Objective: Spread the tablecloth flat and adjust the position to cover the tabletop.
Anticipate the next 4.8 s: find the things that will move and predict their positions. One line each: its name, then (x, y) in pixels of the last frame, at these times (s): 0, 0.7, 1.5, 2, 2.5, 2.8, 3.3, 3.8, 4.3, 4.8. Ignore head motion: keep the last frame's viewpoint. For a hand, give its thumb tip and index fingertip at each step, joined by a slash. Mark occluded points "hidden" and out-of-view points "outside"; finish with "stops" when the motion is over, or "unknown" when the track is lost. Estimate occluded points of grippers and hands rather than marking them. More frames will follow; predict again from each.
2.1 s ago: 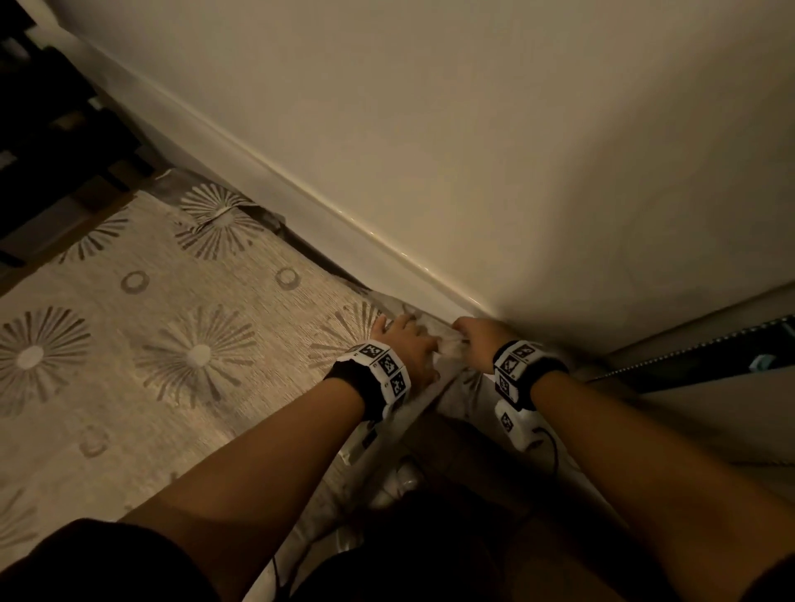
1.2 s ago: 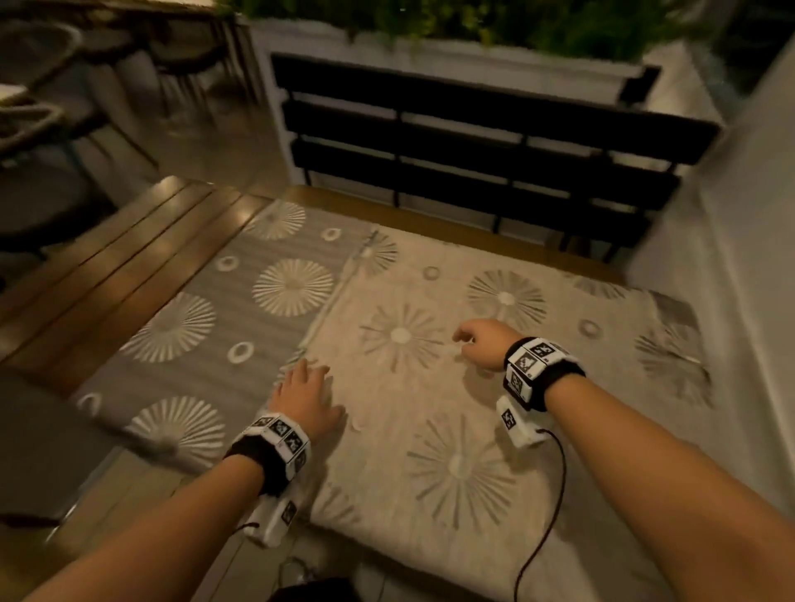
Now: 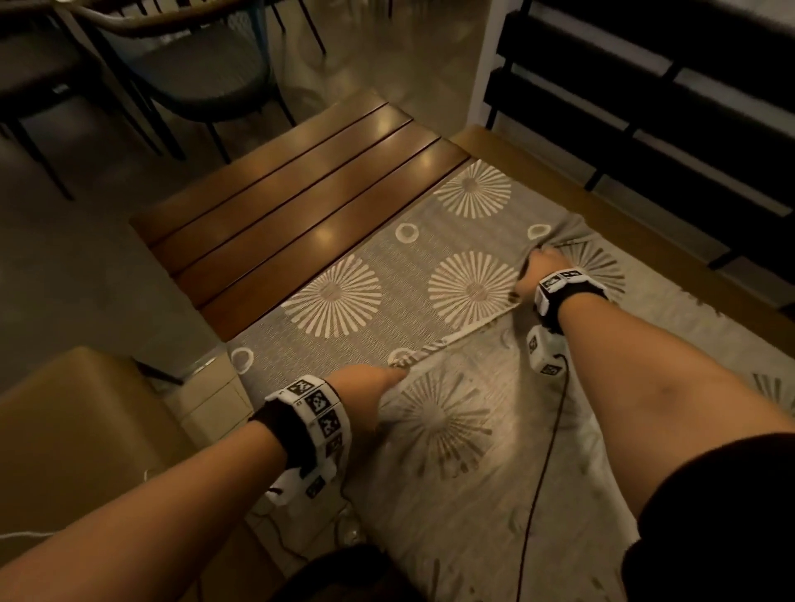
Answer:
grey sunburst-patterned tablecloth: (509, 416) (448, 375) (308, 243) (313, 237) (334, 231) (354, 215) (349, 199) (339, 192) (344, 196) (349, 204)
left hand: (381, 416)/(408, 368) (285, 316)/(297, 249) (133, 221)/(147, 169) (125, 235)/(134, 235) (276, 171)/(288, 152) (304, 140)/(313, 119) (327, 104)/(321, 109) (324, 89)/(327, 91) (337, 120)/(348, 114) (347, 88)/(348, 90)
right hand: (516, 283)/(532, 266) (450, 211)/(451, 176) (311, 126)/(315, 97) (326, 124)/(332, 112) (342, 124)/(349, 118) (345, 120)/(347, 122) (373, 105)/(373, 109) (385, 64)/(383, 63) (361, 98)/(365, 91) (363, 99)/(362, 88)

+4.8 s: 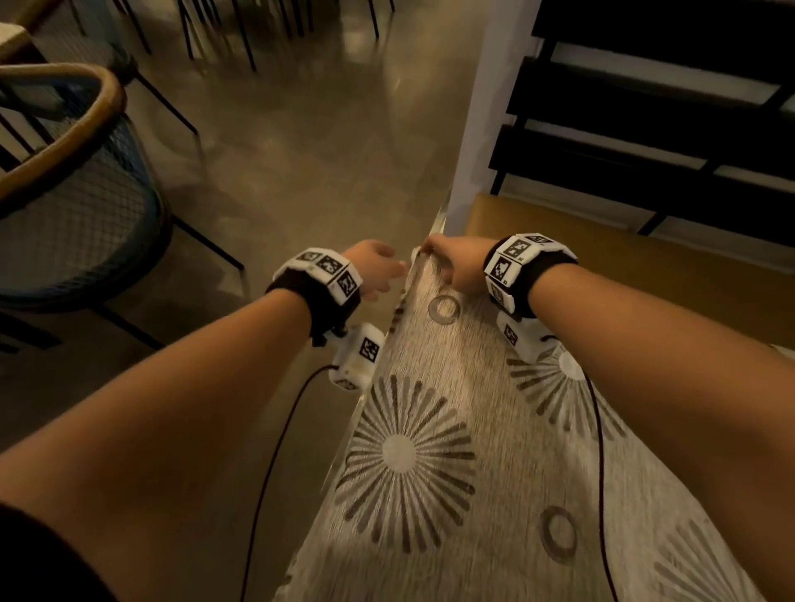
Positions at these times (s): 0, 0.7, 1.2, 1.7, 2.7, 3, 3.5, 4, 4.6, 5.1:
grey sunburst-patterned tablecloth: (534, 484) (528, 476) (522, 484) (576, 528) outside outside outside outside outside outside
left hand: (408, 262)/(392, 252) (418, 225)/(401, 245) (421, 258)/(410, 265) (439, 316)/(417, 289) outside outside outside outside outside outside
right hand: (448, 274)/(425, 249) (451, 285)/(419, 230) (449, 279)/(439, 257) (468, 317)/(468, 277) outside outside outside outside outside outside

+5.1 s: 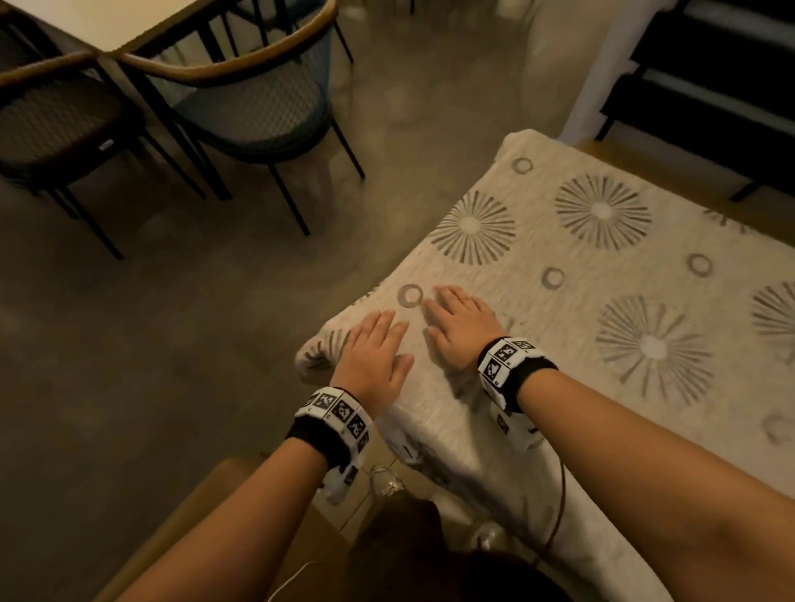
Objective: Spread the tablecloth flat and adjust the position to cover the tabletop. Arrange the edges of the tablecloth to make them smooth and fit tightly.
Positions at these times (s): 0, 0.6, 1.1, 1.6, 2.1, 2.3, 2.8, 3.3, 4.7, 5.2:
grey sunburst-patterned tablecloth: (634, 366) outside outside outside outside outside outside outside outside outside
left hand: (411, 355)/(405, 321) (613, 498)/(609, 443) outside/(770, 555) outside outside outside outside outside outside outside
right hand: (430, 326)/(425, 295) (678, 561)/(680, 502) outside outside outside outside outside outside outside outside

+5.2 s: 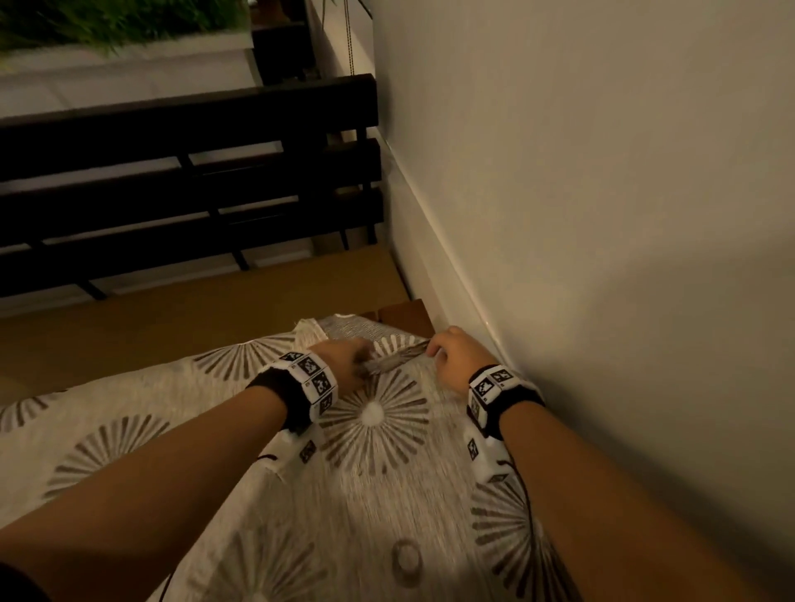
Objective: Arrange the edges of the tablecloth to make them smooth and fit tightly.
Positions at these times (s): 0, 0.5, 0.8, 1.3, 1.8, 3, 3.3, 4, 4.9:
grey sunburst-patterned tablecloth: (292, 484) (320, 468) (307, 478) (142, 551) outside (202, 488) (88, 536) outside outside
left hand: (366, 383)/(371, 348) (418, 303)/(411, 271) (405, 332)/(390, 293) (234, 388)/(206, 353) outside (137, 444)/(163, 366) (140, 445)/(145, 364) outside outside
right hand: (441, 354)/(428, 360) (449, 349)/(446, 333) (412, 355)/(403, 308) (395, 346)/(397, 325) (15, 423)/(23, 391) (400, 319)/(410, 303) (234, 330)/(243, 312) outside outside

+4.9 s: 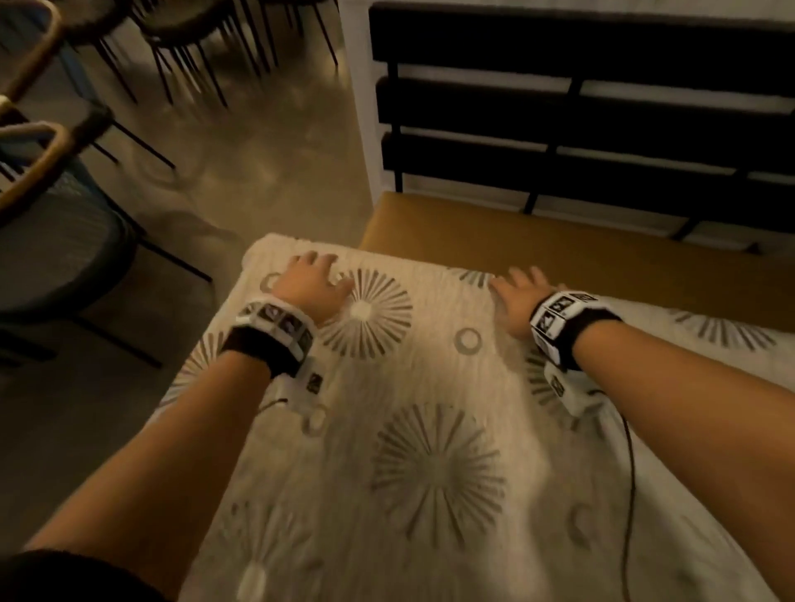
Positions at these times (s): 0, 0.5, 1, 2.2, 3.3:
grey sunburst-patterned tablecloth: (497, 453) outside outside outside (407, 531)
left hand: (351, 279)/(334, 258) outside outside outside outside/(72, 582)
right hand: (504, 311)/(492, 280) outside outside outside outside

